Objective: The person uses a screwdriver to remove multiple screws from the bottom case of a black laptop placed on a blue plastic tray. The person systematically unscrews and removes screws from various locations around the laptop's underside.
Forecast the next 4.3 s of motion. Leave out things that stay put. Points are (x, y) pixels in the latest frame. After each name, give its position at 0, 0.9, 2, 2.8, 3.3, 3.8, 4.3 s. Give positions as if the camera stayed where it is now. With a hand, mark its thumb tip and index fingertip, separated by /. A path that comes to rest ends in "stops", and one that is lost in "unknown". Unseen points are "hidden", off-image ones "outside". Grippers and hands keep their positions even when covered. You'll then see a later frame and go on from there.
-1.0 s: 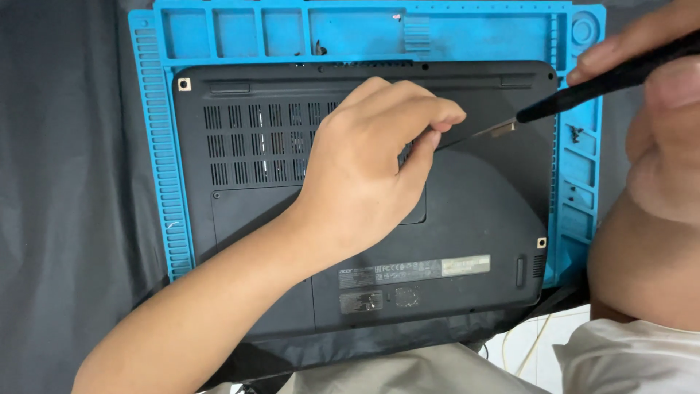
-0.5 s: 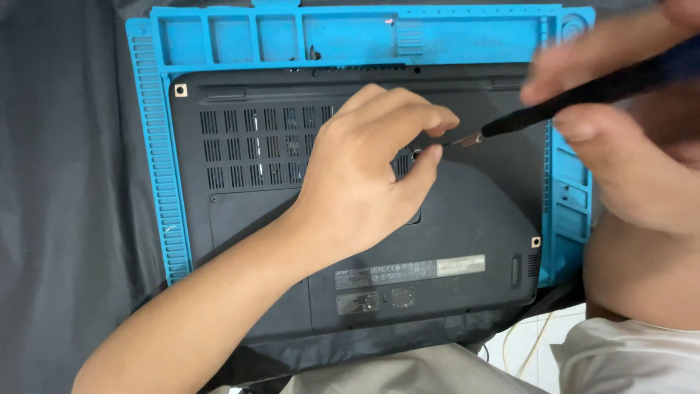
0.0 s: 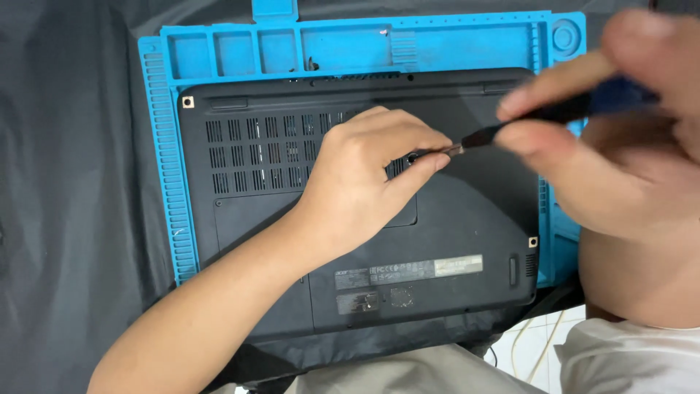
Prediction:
black screwdriver with blue cap: (552, 113) (529, 156) (536, 108) (526, 135) (527, 133) (517, 133) (529, 126)
left hand: (438, 160)/(440, 146) (440, 169)/(443, 151) (441, 151)/(446, 135) (460, 158)/(462, 129) (457, 150)/(467, 119) (455, 152)/(456, 122) (456, 148)/(459, 122)
right hand: (543, 136)/(616, 60) (511, 178)/(551, 105) (506, 168)/(569, 40) (487, 163)/(531, 67) (490, 157)/(532, 55) (499, 150)/(530, 90) (531, 143)/(557, 87)

